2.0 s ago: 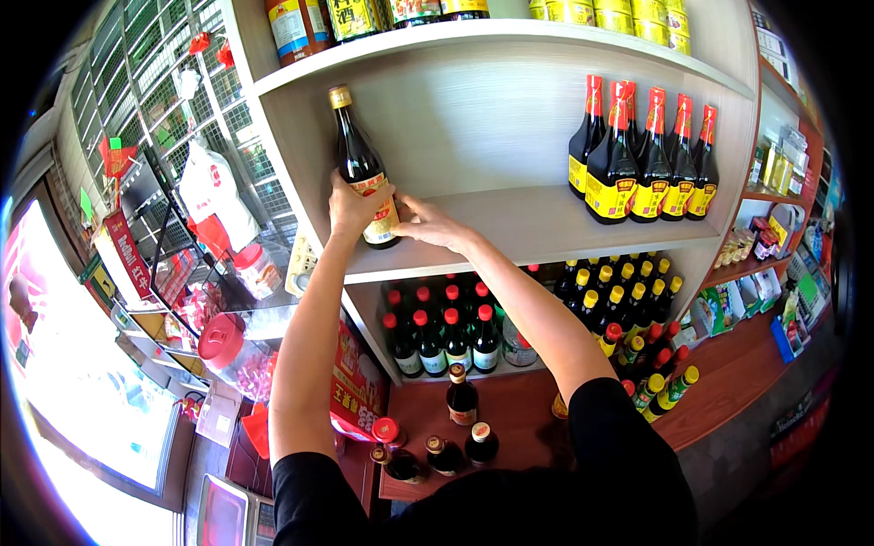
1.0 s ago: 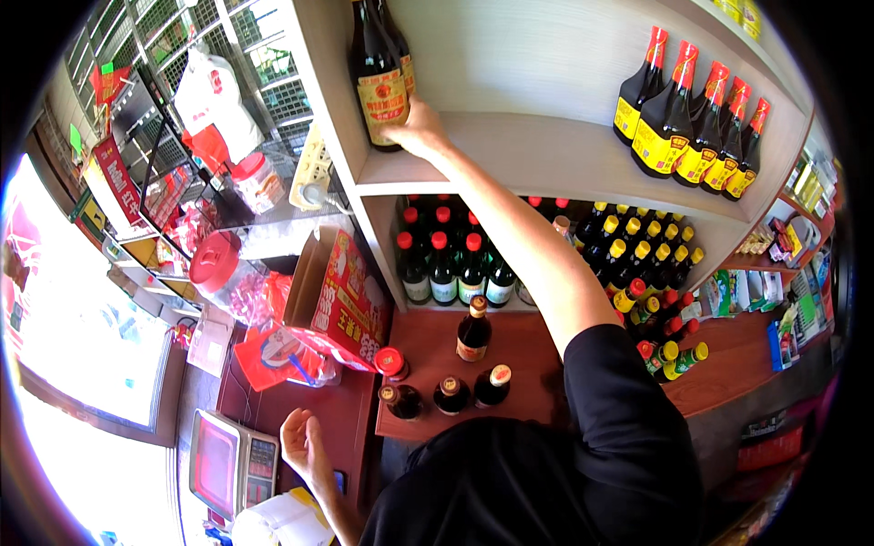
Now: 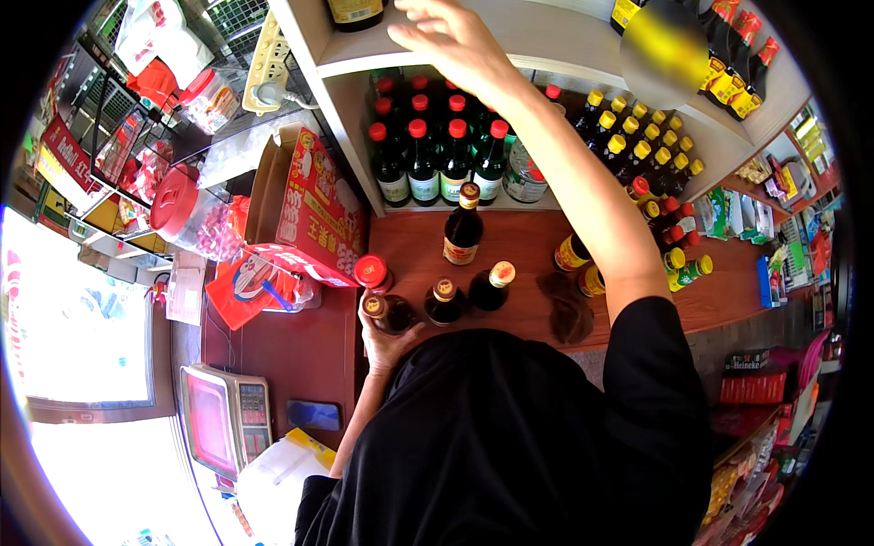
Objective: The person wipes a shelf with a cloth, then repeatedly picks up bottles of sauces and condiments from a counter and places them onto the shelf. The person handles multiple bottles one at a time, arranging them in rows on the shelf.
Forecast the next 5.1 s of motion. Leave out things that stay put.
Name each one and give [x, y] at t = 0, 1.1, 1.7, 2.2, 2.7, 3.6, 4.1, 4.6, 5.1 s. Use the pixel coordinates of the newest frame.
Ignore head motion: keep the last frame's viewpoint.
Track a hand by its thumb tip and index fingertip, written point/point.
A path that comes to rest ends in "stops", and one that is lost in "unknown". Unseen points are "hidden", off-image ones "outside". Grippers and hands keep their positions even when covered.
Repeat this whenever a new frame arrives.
dark cooking wine bottle with gold cap: [389, 313] outside outside outside outside outside stops
dark cooking wine bottle with gold cap: [463, 229] [463, 229] [463, 229] [463, 229] [463, 229] [464, 231] [490, 106] outside outside
left hand: [421, 323]/[372, 292] outside outside outside outside [418, 234]/[406, 209] [515, 160]/[475, 85] outside outside
right hand: [380, 26]/outside [418, 21]/outside [355, 16]/outside [358, 39]/outside [331, 45]/outside [448, 207]/[459, 198] [485, 27]/[514, 15] [536, 27]/outside [457, 6]/outside

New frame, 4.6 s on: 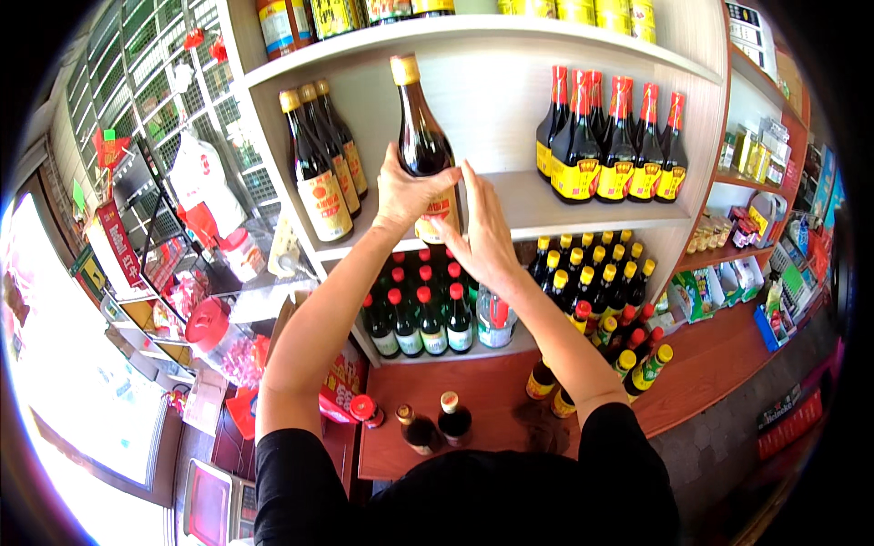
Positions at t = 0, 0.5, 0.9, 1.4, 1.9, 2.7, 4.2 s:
dark cooking wine bottle with gold cap: [426, 161] [402, 140] [390, 140] [377, 136] [377, 143] [383, 139] [383, 139]
dark cooking wine bottle with gold cap: [419, 431] [419, 431] [419, 431] [419, 431] [419, 431] [415, 430] [375, 157]
left hand: [459, 170]/[424, 153] [433, 148]/[381, 143] [389, 264]/[357, 230] [363, 430]/[359, 426] [395, 452]/[380, 427] [438, 447]/[410, 416] [404, 163]/[371, 151]
right hand: [437, 219]/[473, 159] [406, 200]/[431, 167] [387, 187]/[414, 159] [376, 180]/[401, 152] [376, 181]/[399, 150] [485, 436]/[485, 431] [504, 432]/[500, 428]

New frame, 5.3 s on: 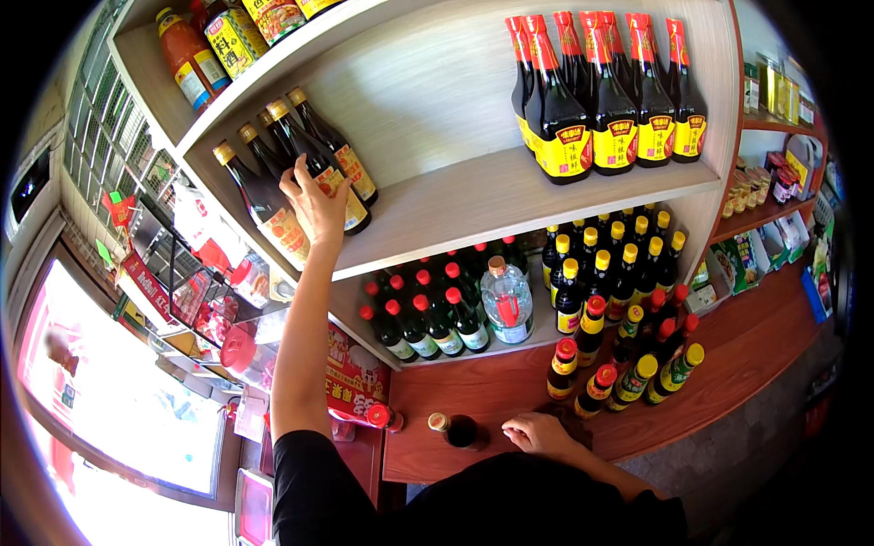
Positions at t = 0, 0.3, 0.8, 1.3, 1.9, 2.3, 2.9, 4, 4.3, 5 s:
dark cooking wine bottle with pale cap: [459, 430] [459, 430] [458, 428] [449, 415] [331, 210] [345, 184] [320, 192] [311, 186] [306, 201] [306, 201]
left hand: [344, 183]/[302, 154] [346, 195]/[304, 164] [399, 440]/[390, 429] [414, 456]/[410, 444] [410, 451]/[407, 440] [404, 452]/[402, 441] [408, 443]/[406, 435] [342, 254]/[330, 234] [325, 324]/[309, 315] [498, 419]/[496, 416]
right hand: [510, 434]/[508, 429] [499, 443]/[497, 423] [458, 455]/[451, 409] [443, 445]/[446, 411] [333, 244]/[344, 213] [339, 203]/[351, 182] [319, 216]/[325, 192] [351, 242]/[361, 190] [378, 366]/[363, 346] [591, 448]/[596, 437]

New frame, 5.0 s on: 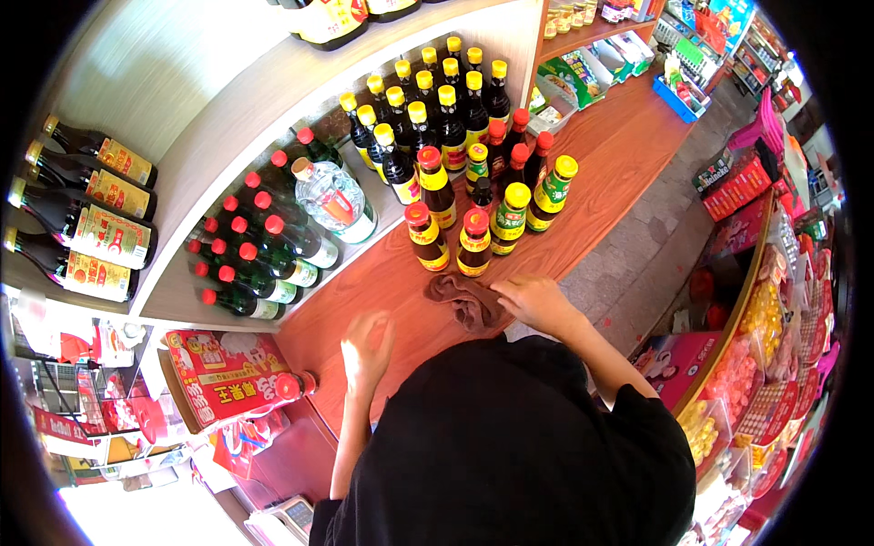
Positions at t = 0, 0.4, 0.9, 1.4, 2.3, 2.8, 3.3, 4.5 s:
brown cloth: [466, 299] [466, 299] [450, 308] [318, 341] [420, 313] [452, 300] [468, 287] [470, 295]
oyster sauce bottle with red cap and yellow label: [427, 239] [427, 239] [412, 253] [394, 276] [365, 315] [340, 330] [110, 147] [129, 126]
left hand: [389, 324]/[386, 322] [436, 265]/[415, 260] [419, 238]/[398, 234] [362, 343]/[339, 304] [379, 301]/[357, 300] [364, 325]/[325, 313] [122, 129]/[96, 129] [158, 125]/[103, 139]
right hand: [503, 303]/[501, 291] [538, 284]/[532, 270] [474, 320]/[461, 312] [349, 343]/[330, 325] [424, 313]/[413, 306] [491, 314]/[467, 307] [507, 309]/[488, 295] [509, 314]/[491, 301]

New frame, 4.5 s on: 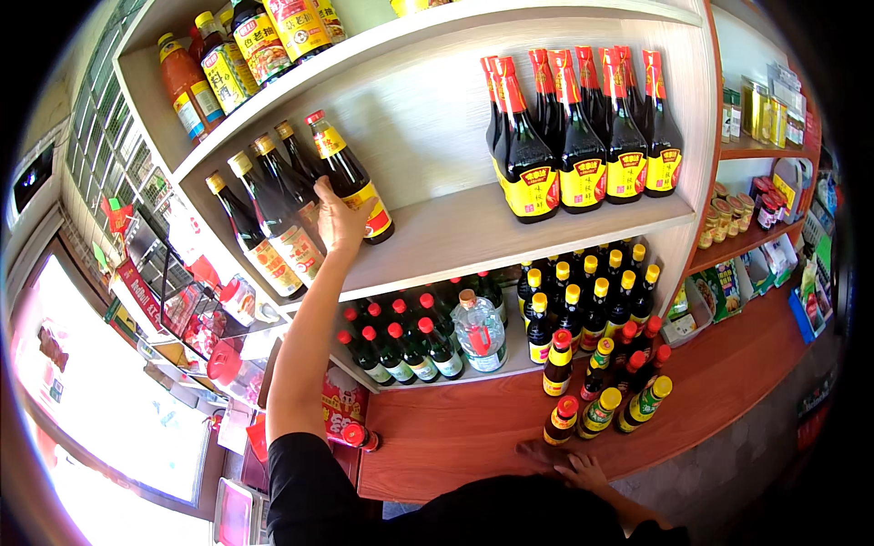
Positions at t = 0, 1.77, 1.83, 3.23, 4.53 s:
brown cloth: [544, 456] [549, 450] [541, 448] [486, 445] [522, 441]
oyster sauce bottle with red cap and yellow label: [561, 420] [517, 429] [510, 431] [413, 425] [336, 172]
left hand: [374, 200]/[327, 179] [543, 417]/[536, 410] [531, 424]/[524, 417] [428, 422]/[423, 409] [394, 217]/[371, 177]
right hand: [564, 486]/[556, 469] [565, 458]/[564, 446] [552, 456]/[552, 442] [462, 449]/[457, 444] [531, 472]/[524, 455]

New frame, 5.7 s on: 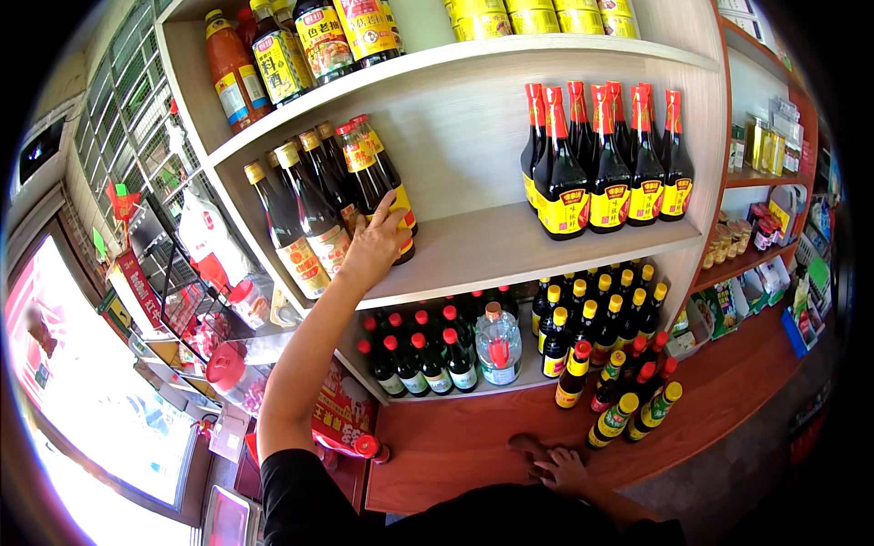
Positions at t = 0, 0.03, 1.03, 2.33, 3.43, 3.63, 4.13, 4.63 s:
brown cloth: [533, 452] [533, 451] [546, 452] [514, 462] [494, 455] [478, 480] stops
oyster sauce bottle with red cap and yellow label: [574, 375] [574, 375] [527, 406] [484, 442] [458, 425] [411, 392] [423, 209] [402, 209]
left hand: [397, 252]/[405, 237] [397, 250]/[405, 237] [544, 399]/[534, 389] [492, 448]/[492, 426] [477, 415]/[466, 403] [436, 383]/[423, 366] [440, 162]/[422, 154] [411, 172]/[380, 154]
right hand: [543, 482]/[537, 465] [543, 482]/[537, 464] [552, 476]/[551, 463] [518, 436]/[518, 432] [500, 482]/[501, 465] [458, 448]/[473, 402] [407, 247]/[431, 205] [395, 258]/[414, 217]

